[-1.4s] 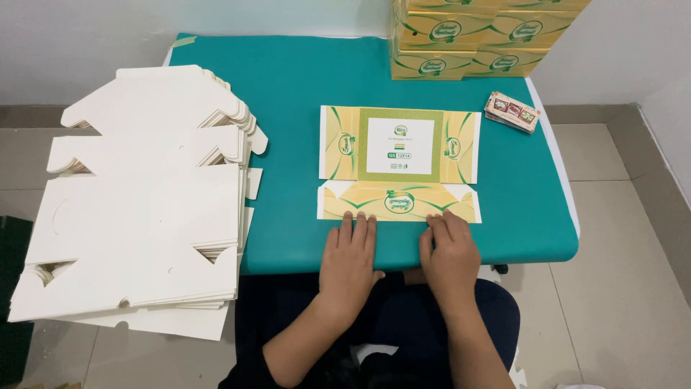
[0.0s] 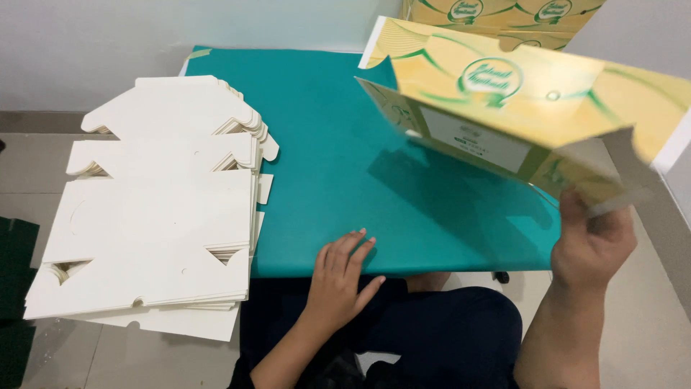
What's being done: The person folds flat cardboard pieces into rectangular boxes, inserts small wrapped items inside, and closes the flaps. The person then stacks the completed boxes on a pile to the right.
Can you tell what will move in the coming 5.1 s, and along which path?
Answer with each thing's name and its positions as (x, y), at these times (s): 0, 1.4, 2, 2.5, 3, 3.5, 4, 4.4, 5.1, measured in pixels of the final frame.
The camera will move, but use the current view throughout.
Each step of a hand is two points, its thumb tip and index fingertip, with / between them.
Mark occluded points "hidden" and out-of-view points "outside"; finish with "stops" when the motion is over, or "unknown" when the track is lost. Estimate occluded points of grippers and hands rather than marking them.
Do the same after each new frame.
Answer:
yellow and white cardboard snack box: (507, 119) (406, 200) (406, 201) (406, 200) (407, 198) stops
left hand: (385, 274)/(374, 242) (314, 243)/(321, 234) (327, 268)/(324, 237) (337, 271)/(337, 237) (337, 270)/(341, 237) (342, 268)/(348, 237) (343, 270)/(347, 236) (343, 271)/(346, 237) (421, 278)/(420, 232)
right hand: (571, 191)/(584, 178) (330, 265)/(332, 240) (330, 257)/(329, 238) (347, 287)/(344, 253) (389, 229)/(389, 213) (386, 235)/(383, 223) (409, 240)/(395, 231) (412, 247)/(394, 232) (431, 275)/(431, 233)

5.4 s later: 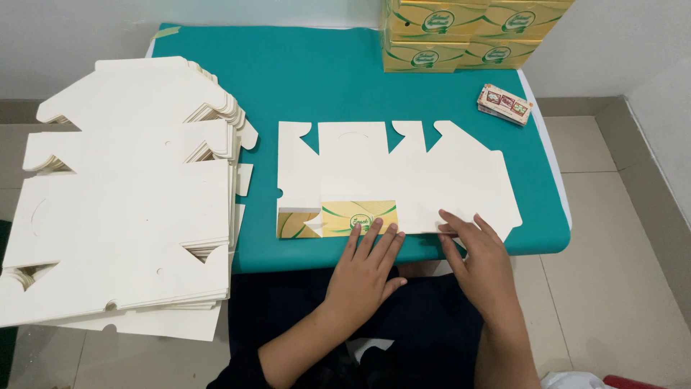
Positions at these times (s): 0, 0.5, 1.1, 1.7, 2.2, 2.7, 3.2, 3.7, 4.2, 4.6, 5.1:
yellow and white cardboard snack box: (396, 185) (397, 183) (396, 184) (396, 183) (395, 180) (396, 180) (396, 181) (395, 179) (396, 179) (387, 169) (365, 168)
left hand: (408, 282)/(404, 233) (418, 278)/(407, 227) (415, 276)/(407, 228) (433, 266)/(437, 219) (430, 277)/(449, 225) (435, 255)/(447, 227) (436, 264)/(446, 228) (435, 270)/(446, 228) (439, 277)/(450, 228) (418, 257)/(386, 216) (344, 273)/(359, 264)
right hand: (442, 240)/(440, 213) (426, 224)/(431, 208) (432, 235)/(432, 234) (433, 273)/(436, 254) (470, 217)/(493, 202) (457, 237)/(452, 227) (457, 233)/(449, 229) (509, 234)/(502, 229) (518, 214)/(514, 194) (454, 272)/(445, 260) (373, 273)/(378, 271)

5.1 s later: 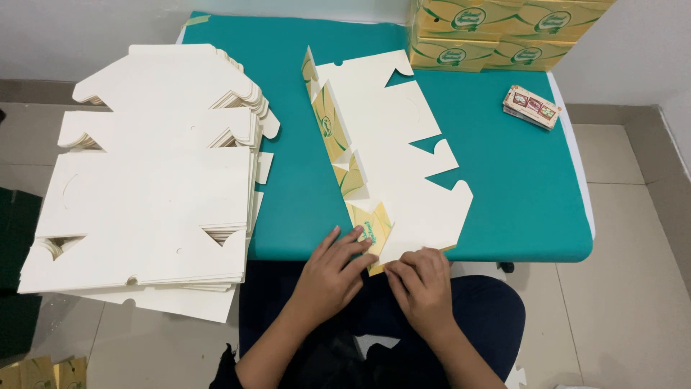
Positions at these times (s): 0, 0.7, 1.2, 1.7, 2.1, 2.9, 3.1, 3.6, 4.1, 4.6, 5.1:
yellow and white cardboard snack box: (387, 162) (387, 161) (385, 163) (400, 206) (424, 203) (425, 189) (427, 189) stops
left hand: (358, 266)/(374, 258) (378, 267)/(377, 267) (373, 262)/(378, 265) (325, 303)/(327, 293) (303, 242)/(289, 208) (328, 244)/(311, 213) (334, 245)/(316, 216) (358, 250)/(341, 214) (365, 244)/(349, 218) (392, 260)/(385, 220) (394, 261)/(386, 220)
right hand: (388, 267)/(393, 267) (420, 256)/(428, 250) (381, 272)/(381, 264) (431, 290)/(425, 277) (389, 277)/(388, 266) (356, 211)/(365, 178) (347, 221)/(340, 209) (385, 231)/(373, 222) (373, 244)/(367, 229) (396, 269)/(386, 237) (408, 215)/(426, 189)

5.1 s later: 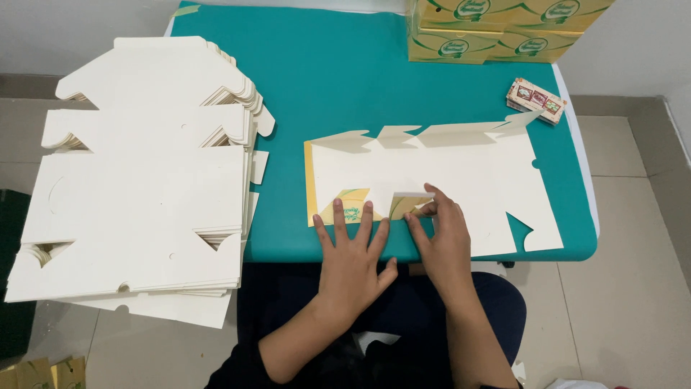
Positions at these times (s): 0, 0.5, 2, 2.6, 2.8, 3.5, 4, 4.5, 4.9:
yellow and white cardboard snack box: (431, 184) (428, 184) (429, 182) (420, 185) (419, 185) (419, 182) (421, 183) (419, 181) (416, 179)
left hand: (394, 262)/(386, 220) (396, 257)/(391, 217) (398, 262)/(386, 218) (400, 278)/(376, 229) (417, 287)/(398, 238) (430, 275)/(421, 219) (427, 262)/(421, 222) (465, 269)/(458, 229) (479, 272)/(492, 230)
right hand: (408, 216)/(427, 188) (402, 225)/(397, 211) (461, 258)/(458, 231) (445, 221)/(458, 199) (442, 221)/(448, 213) (485, 233)/(478, 228) (440, 237)/(436, 230) (474, 242)/(474, 228) (520, 267)/(519, 239)

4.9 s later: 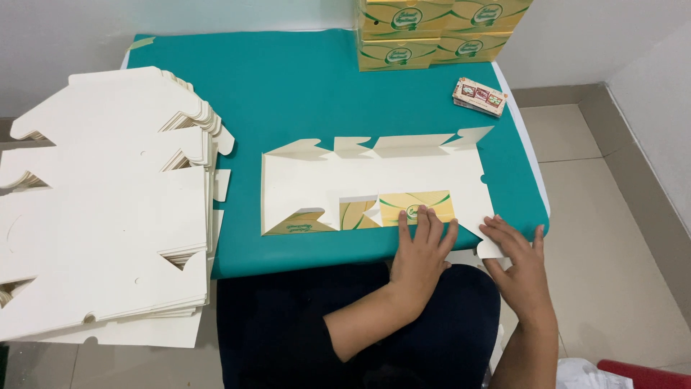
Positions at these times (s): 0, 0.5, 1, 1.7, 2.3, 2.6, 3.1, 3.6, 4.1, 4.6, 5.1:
yellow and white cardboard snack box: (378, 182) (377, 182) (376, 181) (355, 156) (357, 155) (355, 156) (351, 157) (346, 157) (354, 151) (364, 147) (367, 146)
left hand: (448, 264)/(453, 222) (457, 265)/(459, 218) (445, 256)/(450, 215) (401, 180)/(409, 165) (402, 184)/(412, 168) (406, 187)/(406, 176) (408, 181)/(403, 179) (330, 209)/(312, 186) (361, 189)/(358, 187) (382, 185)/(385, 175) (389, 186)/(396, 181)
right hand: (482, 253)/(477, 227) (481, 211)/(489, 203) (490, 223)/(511, 200) (436, 175)/(434, 167) (444, 178)/(448, 168) (438, 178)/(424, 168) (419, 182)/(412, 166) stops

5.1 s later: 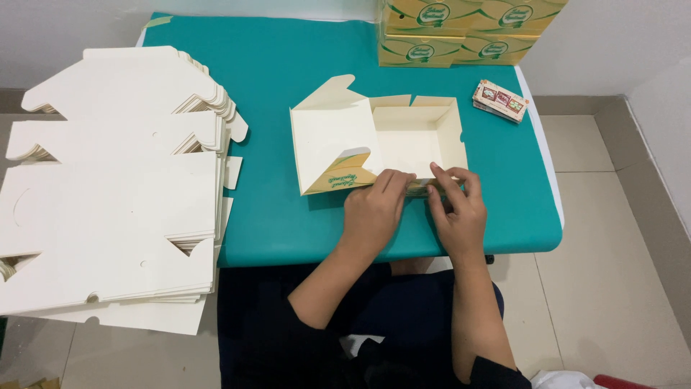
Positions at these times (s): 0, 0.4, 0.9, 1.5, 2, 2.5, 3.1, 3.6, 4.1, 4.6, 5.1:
yellow and white cardboard snack box: (383, 142) (382, 147) (378, 144) (377, 146) (397, 148) (409, 157) (410, 156) (410, 157) (410, 157) (404, 155) (402, 154)
left hand: (403, 184)/(411, 180) (376, 194)/(376, 194) (340, 165)/(332, 147) (367, 219)/(369, 210) (370, 205)/(368, 203) (368, 210)/(367, 207) (368, 207)/(366, 205) (369, 207)/(364, 204) (369, 208)/(365, 206) (354, 205)/(358, 200) (351, 203)/(356, 196)
right hand: (436, 185)/(433, 167) (501, 182)/(493, 162) (455, 195)/(438, 203) (397, 201)/(395, 181) (409, 196)/(412, 191) (403, 203)/(397, 193) (396, 200)/(387, 192) (400, 201)/(387, 191) (397, 203)/(386, 194) (407, 201)/(399, 192) (394, 201)/(391, 191)

